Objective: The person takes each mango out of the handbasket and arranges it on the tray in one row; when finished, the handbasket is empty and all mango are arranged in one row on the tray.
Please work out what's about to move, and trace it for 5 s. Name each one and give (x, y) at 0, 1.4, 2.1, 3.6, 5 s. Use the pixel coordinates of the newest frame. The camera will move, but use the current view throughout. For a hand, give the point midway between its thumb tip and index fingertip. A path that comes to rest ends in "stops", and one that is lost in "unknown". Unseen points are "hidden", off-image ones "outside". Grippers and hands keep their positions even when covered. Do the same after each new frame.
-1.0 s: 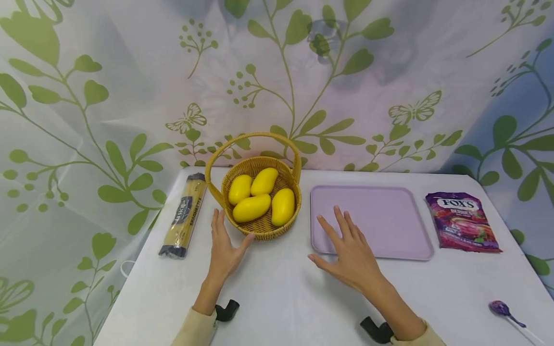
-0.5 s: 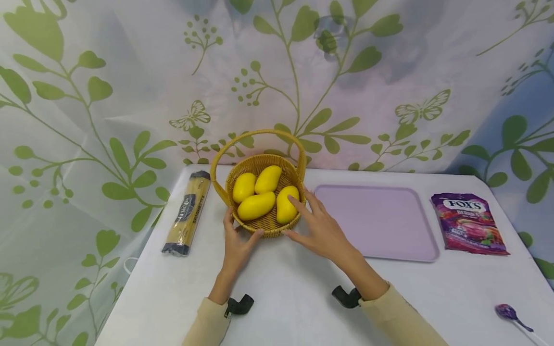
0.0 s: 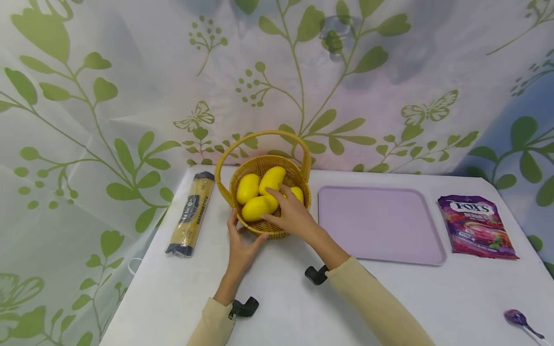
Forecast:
yellow mango: (259, 208) (262, 214) (261, 211) (334, 210) (335, 211)
right hand: (267, 203) (257, 216) (257, 213) (333, 212) (334, 214)

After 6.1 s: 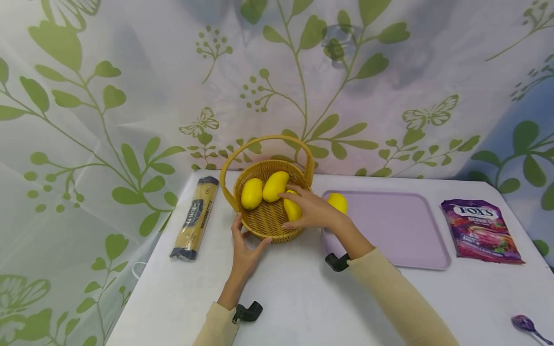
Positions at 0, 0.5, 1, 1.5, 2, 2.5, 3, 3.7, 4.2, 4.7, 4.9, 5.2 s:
yellow mango: (293, 207) (286, 210) (284, 209) (284, 209) (305, 197) (348, 195) (362, 209) (360, 214) stops
right hand: (285, 211) (281, 213) (281, 213) (282, 212) (304, 202) (346, 201) (360, 211) (358, 216) (358, 216) (355, 209) (339, 209) (311, 210)

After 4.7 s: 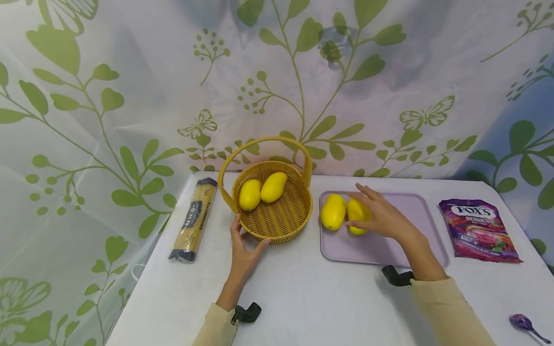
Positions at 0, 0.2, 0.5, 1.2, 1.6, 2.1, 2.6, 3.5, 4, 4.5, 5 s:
yellow mango: (274, 187) (274, 187) (274, 187) (274, 187) (272, 186) (273, 193) (272, 194) (281, 194) (295, 199) (301, 200) (307, 201)
right hand: (353, 210) (337, 210) (309, 210) (277, 203) (268, 197) (269, 200) (270, 203) (278, 201) (291, 207) (297, 209) (305, 211)

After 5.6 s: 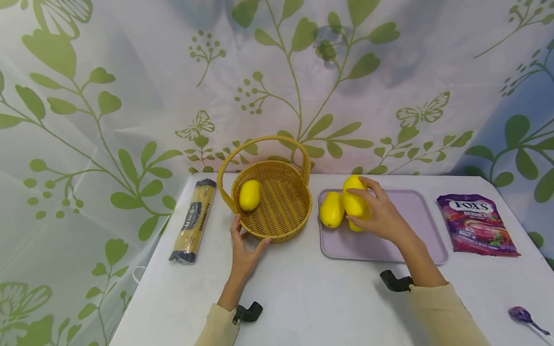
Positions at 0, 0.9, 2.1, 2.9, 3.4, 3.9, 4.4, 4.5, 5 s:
yellow mango: (355, 197) (386, 210) stops
right hand: (354, 207) (385, 219) (369, 209) (297, 219) (282, 215) (259, 204) (250, 202) (249, 204) (251, 214)

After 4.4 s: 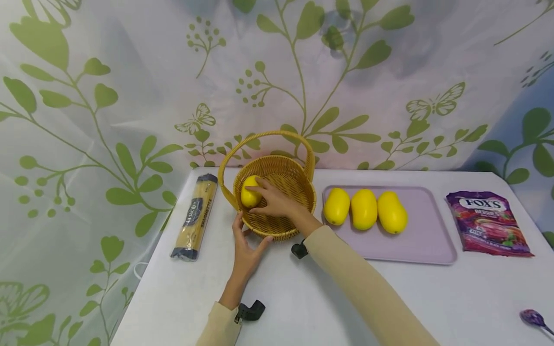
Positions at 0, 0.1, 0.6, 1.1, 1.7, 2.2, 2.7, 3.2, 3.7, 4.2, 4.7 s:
yellow mango: (251, 191) (251, 192) (254, 200) (255, 200) (268, 201) (290, 195) (316, 191) (352, 186) (406, 193) (425, 206) (422, 210)
right hand: (252, 199) (251, 201) (253, 212) (254, 209) (267, 210) (289, 205) (315, 201) (354, 197) (406, 202) (424, 214) (420, 218)

